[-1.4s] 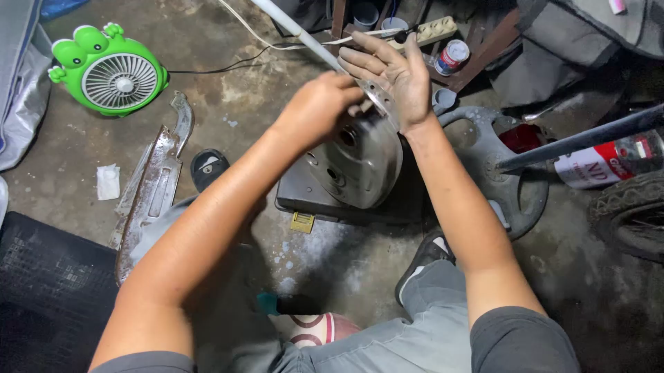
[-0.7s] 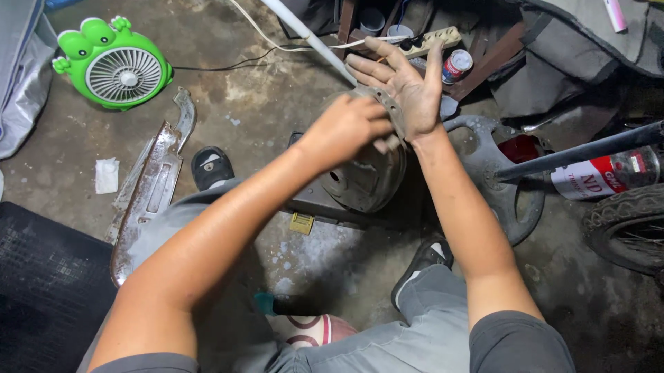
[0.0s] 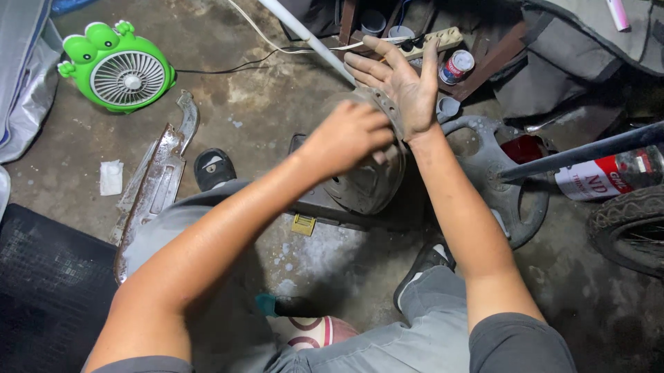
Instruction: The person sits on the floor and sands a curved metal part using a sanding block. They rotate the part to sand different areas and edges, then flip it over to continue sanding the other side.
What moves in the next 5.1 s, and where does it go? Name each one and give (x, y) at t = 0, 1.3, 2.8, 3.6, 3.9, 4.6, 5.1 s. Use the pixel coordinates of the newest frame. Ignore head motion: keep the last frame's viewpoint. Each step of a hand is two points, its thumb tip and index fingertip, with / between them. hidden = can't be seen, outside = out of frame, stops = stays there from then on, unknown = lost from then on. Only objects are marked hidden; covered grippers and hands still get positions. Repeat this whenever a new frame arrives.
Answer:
small piece of sandpaper: (385, 154) (386, 152) (371, 145) (362, 124) (349, 99) (357, 113) (363, 125)
left hand: (383, 157)/(386, 136) (379, 148)/(391, 133) (366, 144)/(380, 123) (360, 122)/(375, 105) (335, 107)/(350, 88) (390, 155)/(393, 150) (356, 125)/(375, 111)
right hand: (437, 46)/(364, 38) (442, 48)/(364, 36) (442, 49)/(366, 40) (447, 47)/(369, 35) (454, 52)/(375, 36) (447, 52)/(367, 39) (446, 53)/(368, 41)

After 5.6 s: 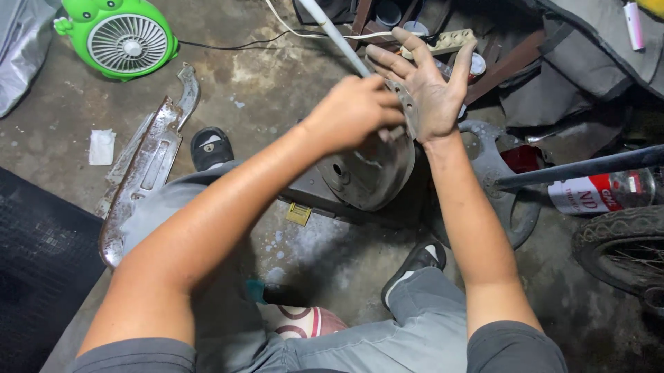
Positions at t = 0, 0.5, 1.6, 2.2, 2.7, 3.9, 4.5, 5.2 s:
small piece of sandpaper: (389, 133) (372, 129) hidden hidden hidden (370, 91) (385, 120) (332, 73)
left hand: (385, 132)/(399, 117) (374, 128)/(395, 114) (390, 135)/(406, 129) (395, 131)/(411, 124) (396, 122)/(406, 114) (363, 84)/(376, 77) (387, 114)/(399, 103) (384, 108)/(394, 96)

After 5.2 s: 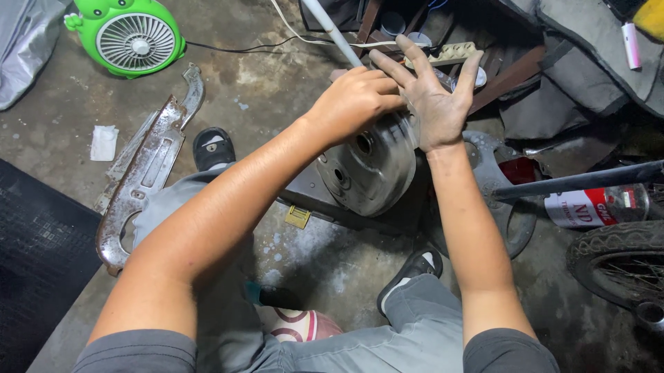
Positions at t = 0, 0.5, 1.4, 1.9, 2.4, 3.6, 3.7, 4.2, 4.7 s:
small piece of sandpaper: (338, 76) (328, 65) (331, 69) (283, 61) (342, 85) (370, 100) (375, 102) (376, 101) (379, 109)
left hand: (389, 113)/(399, 102) (380, 99)/(387, 92) (384, 107)/(391, 100) (333, 78)/(339, 79) (349, 92)/(360, 82) (373, 99)/(388, 91) (380, 98)/(396, 95) (374, 96)/(388, 85) (381, 106)/(397, 103)
right hand: (479, 60)/(394, 37) (482, 65)/(393, 40) (483, 66)/(394, 40) (485, 65)/(395, 39) (487, 66)/(399, 40) (489, 71)/(402, 45) (488, 72)/(398, 44) (494, 72)/(407, 44) (490, 75)/(402, 46)

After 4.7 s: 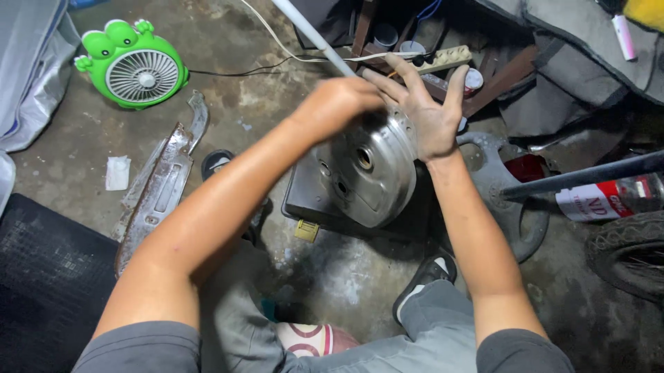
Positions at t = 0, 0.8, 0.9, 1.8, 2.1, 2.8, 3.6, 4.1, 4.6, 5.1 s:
small piece of sandpaper: (368, 116) (331, 110) (335, 112) (354, 111) (362, 114) (371, 124) (368, 114) (375, 123) (378, 123) (372, 112)
left hand: (369, 113)/(385, 108) (336, 110)/(348, 103) (343, 114)/(351, 108) (360, 114)/(368, 105) (365, 117)/(381, 106) (372, 120)/(386, 111) (369, 110)/(377, 101) (377, 124)/(392, 111) (384, 123)/(404, 110) (381, 115)/(391, 101)
right hand: (467, 74)/(382, 54) (454, 87)/(371, 60) (456, 86)/(374, 60) (446, 86)/(376, 58) (441, 92)/(384, 56) (453, 97)/(398, 56) (459, 92)/(405, 53) stops

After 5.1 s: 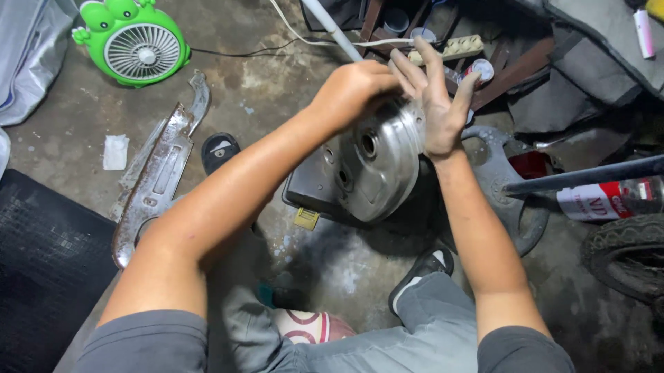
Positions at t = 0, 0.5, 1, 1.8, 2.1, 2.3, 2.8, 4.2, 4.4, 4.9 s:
small piece of sandpaper: (381, 99) (380, 100) (334, 57) (360, 94) (359, 103) (358, 102) (314, 67) (342, 74) (332, 71) (333, 67)
left hand: (390, 103)/(402, 89) (383, 98)/(390, 88) (341, 68)/(342, 53) (357, 100)/(361, 93) (354, 102)/(362, 95) (354, 99)/(362, 92) (366, 100)/(375, 91) (381, 123)/(389, 118) (373, 113)/(383, 108) (372, 109)/(383, 109)
right hand: (478, 80)/(414, 39) (470, 81)/(413, 38) (477, 79)/(412, 38) (504, 57)/(423, 38) (498, 52)/(413, 40) (496, 56)/(411, 41) (477, 59)/(388, 40) (462, 75)/(393, 41) (463, 81)/(402, 39) (461, 84)/(398, 41)

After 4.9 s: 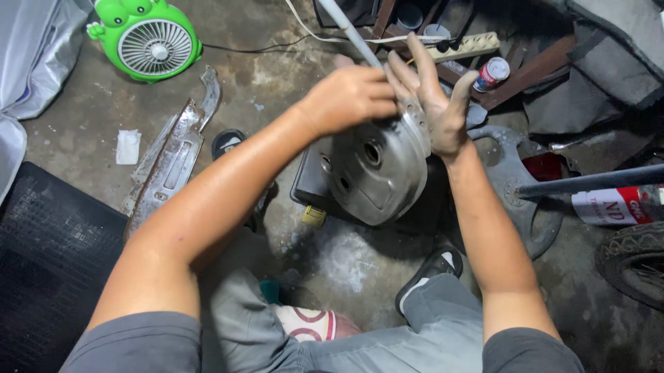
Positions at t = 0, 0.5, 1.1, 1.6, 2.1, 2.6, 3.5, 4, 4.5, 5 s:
small piece of sandpaper: (343, 63) (343, 55) (343, 44) (377, 103) (393, 112) (392, 108) (388, 101) (385, 105) (369, 91) (354, 78)
left hand: (382, 106)/(393, 106) (348, 75)/(354, 70) (342, 50)/(343, 44) (374, 99)/(385, 92) (393, 106)/(410, 98) (404, 127)/(413, 120) (380, 101)/(401, 97) (382, 102)/(388, 99) (387, 108)/(400, 106) (397, 115)/(402, 110)
right hand: (476, 80)/(411, 36) (484, 74)/(408, 33) (493, 66)/(407, 29) (499, 68)/(417, 29) (480, 75)/(411, 38) (474, 75)/(406, 42) (477, 73)/(408, 39) (476, 74)/(411, 38) (481, 79)/(411, 46) (495, 75)/(411, 41)

